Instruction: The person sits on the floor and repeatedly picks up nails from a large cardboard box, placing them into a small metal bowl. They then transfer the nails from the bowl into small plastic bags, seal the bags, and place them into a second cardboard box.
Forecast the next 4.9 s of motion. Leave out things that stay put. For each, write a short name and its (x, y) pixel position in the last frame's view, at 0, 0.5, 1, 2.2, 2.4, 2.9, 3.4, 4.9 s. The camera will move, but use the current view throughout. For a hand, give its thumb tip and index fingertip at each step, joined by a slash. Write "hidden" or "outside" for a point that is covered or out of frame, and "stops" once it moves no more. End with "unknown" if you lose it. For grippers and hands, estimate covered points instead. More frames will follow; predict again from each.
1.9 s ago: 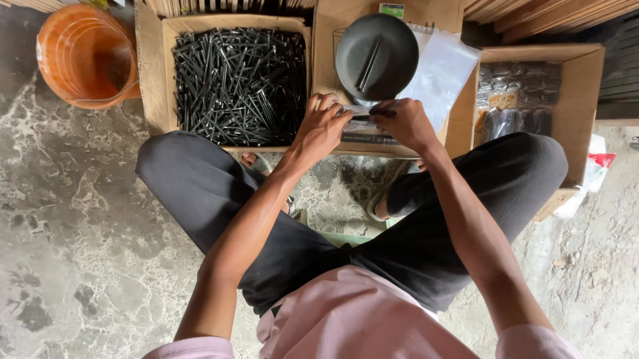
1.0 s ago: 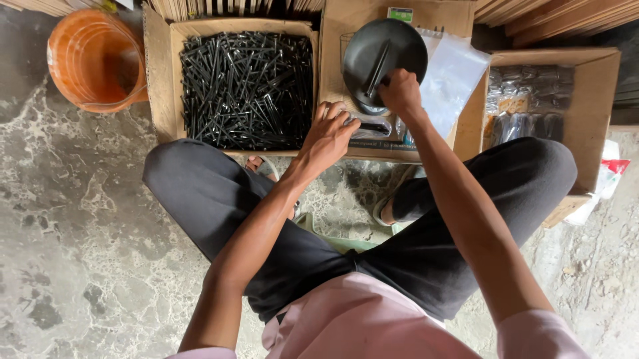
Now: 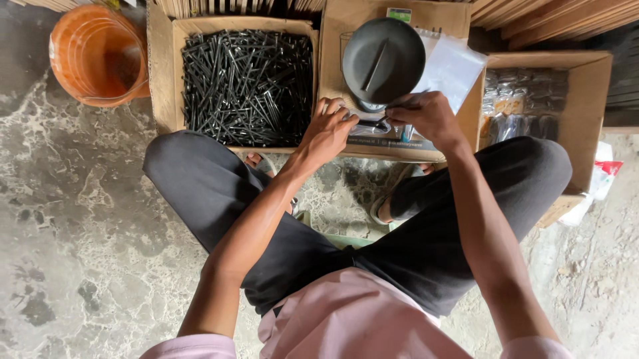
long black nail: (401, 107) (383, 121) hidden hidden hidden hidden hidden hidden
long black nail: (374, 67) (374, 67) (374, 67) (401, 110) (402, 107) (385, 117) (373, 120) hidden
left hand: (348, 127)/(353, 124) (346, 126)/(353, 125) (347, 127)/(352, 125) (348, 124)/(351, 122) (347, 125)/(352, 122) (346, 126)/(352, 122) (349, 126)/(353, 127) (360, 131)/(358, 110)
right hand: (390, 114)/(387, 107) (382, 125)/(377, 117) (377, 95)/(380, 87) (386, 115)/(386, 109) (390, 109)/(389, 106) (387, 122)/(385, 112) (385, 118)/(384, 114) (390, 121)/(392, 114)

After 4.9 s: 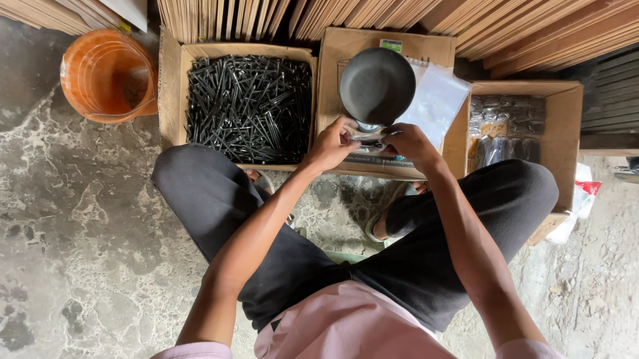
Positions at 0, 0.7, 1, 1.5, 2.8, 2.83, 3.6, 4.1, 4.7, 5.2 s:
left hand: (358, 148)/(356, 129) (356, 144)/(360, 135) (357, 141)/(361, 135) (359, 152)/(360, 125) (352, 135)/(357, 128) (352, 135)/(359, 128) (354, 134)/(353, 135) (355, 134)/(351, 134) (362, 132)/(351, 130) (348, 133)/(352, 131)
right hand: (386, 139)/(387, 133) (382, 136)/(383, 128) (374, 154)/(377, 129) (383, 142)/(381, 131) (391, 140)/(389, 129) (392, 139)/(389, 128) (397, 136)/(395, 127) (397, 144)/(398, 118) (396, 133)/(395, 127) (404, 132)/(399, 127)

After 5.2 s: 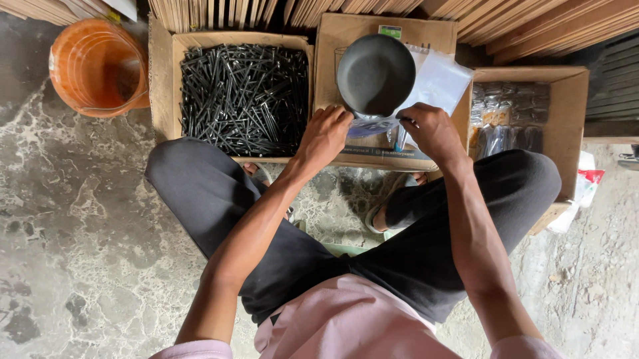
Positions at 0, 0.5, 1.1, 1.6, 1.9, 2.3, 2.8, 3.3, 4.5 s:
small clear plastic bag of nails: (372, 126) (370, 124) (367, 136) (359, 135) stops
left hand: (346, 124)/(350, 121) (342, 124)/(349, 121) (353, 132)/(365, 133) (334, 136)/(332, 147) (334, 129)/(335, 140) (330, 135)/(333, 128) (329, 132)/(332, 126) (328, 136)/(332, 133) (326, 131)/(323, 130)
right hand: (403, 122)/(399, 117) (406, 124)/(400, 108) (367, 135)/(363, 122) (380, 123)/(374, 119) (385, 132)/(381, 125) (385, 132)/(381, 122) (379, 139)/(380, 139) (381, 141)/(380, 143) (387, 132)/(384, 137)

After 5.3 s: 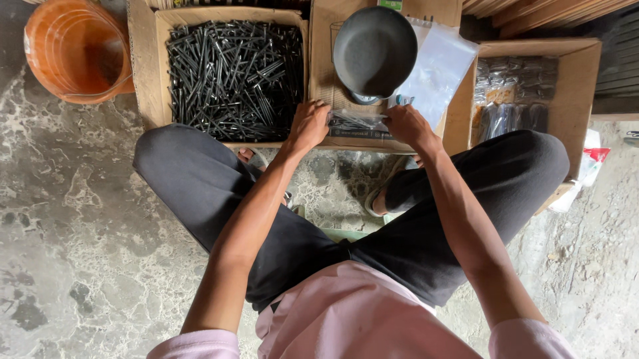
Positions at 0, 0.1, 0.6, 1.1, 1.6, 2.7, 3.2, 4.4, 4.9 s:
left hand: (324, 123)/(325, 117) (323, 121)/(325, 116) (323, 124)/(326, 114) (328, 114)/(329, 118) (330, 133)/(337, 117) (322, 117)/(325, 106) (324, 119)/(326, 104) (312, 117)/(318, 110) (329, 135)/(328, 95)
right hand: (386, 118)/(383, 119) (386, 117)/(382, 120) (390, 112)/(386, 104) (394, 113)/(390, 111) (397, 120)/(389, 114) (393, 106)/(396, 114) (397, 104)/(401, 111) (379, 107)/(371, 100) (393, 119)/(390, 114)

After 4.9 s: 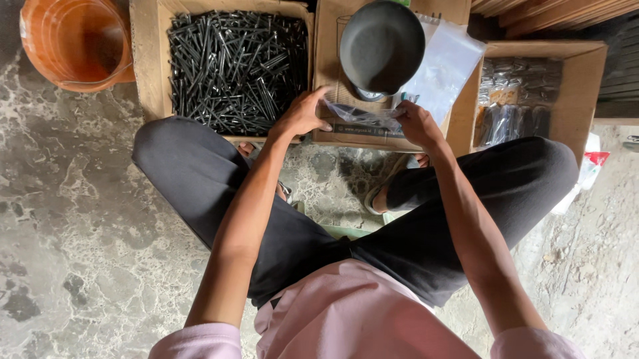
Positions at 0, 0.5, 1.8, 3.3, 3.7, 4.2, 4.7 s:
small clear plastic bag of nails: (362, 116) (361, 116) (353, 124) (371, 123) (368, 107) stops
left hand: (333, 131)/(333, 90) (336, 112)/(334, 110) (337, 124)/(339, 123) (370, 128)/(372, 125) (370, 112)/(369, 109) (380, 111)/(379, 104) (372, 101)/(375, 100)
right hand: (397, 117)/(395, 111) (378, 131)/(384, 116) (363, 139)/(360, 119) (386, 106)/(381, 113) (373, 104)/(377, 98) stops

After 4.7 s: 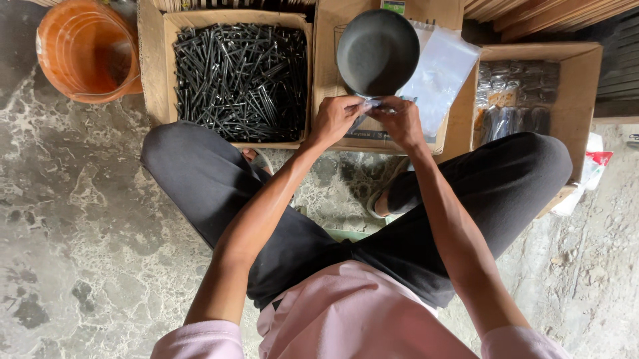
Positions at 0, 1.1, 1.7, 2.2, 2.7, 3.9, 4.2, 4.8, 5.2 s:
teal and silver stapler: (409, 103) (409, 103) (409, 103) (409, 103) (409, 103) (407, 116) (406, 101) (382, 113) (377, 115)
left hand: (368, 105)/(371, 104) (366, 104)/(365, 98) (358, 111)/(361, 108) (361, 119)/(362, 111) (358, 107)/(356, 106) (358, 109)/(364, 106) stops
right hand: (372, 111)/(370, 104) (365, 113)/(361, 106) (368, 108)/(368, 105) (366, 108)/(367, 104) (366, 110)/(365, 104) (408, 124)/(425, 111) (402, 113)/(407, 100) (379, 123)/(382, 100) (375, 126)/(377, 111)

